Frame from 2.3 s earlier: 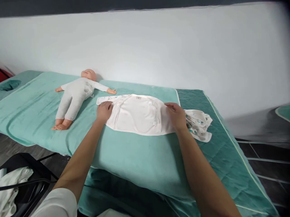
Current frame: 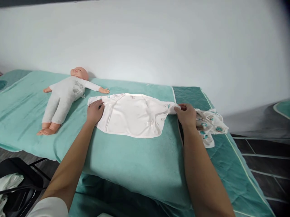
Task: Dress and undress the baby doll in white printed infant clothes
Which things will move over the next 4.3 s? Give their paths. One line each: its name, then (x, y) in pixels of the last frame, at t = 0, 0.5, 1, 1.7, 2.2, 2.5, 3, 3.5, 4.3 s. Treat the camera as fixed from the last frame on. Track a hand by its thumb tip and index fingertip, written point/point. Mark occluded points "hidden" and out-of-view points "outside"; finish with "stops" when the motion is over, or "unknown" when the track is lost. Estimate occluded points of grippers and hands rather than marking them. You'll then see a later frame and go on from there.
baby doll with white body: (66, 93) (66, 93) (66, 93) (66, 93) (70, 95) (75, 94) (128, 104) (138, 111) (136, 114)
right hand: (175, 107)/(178, 105) (184, 110)/(182, 104) (155, 116)/(163, 123) (134, 111)/(136, 115) (80, 81)/(90, 77) (79, 77)/(92, 73) (130, 79)/(142, 72) (140, 86)/(147, 79) (111, 97)/(113, 95)

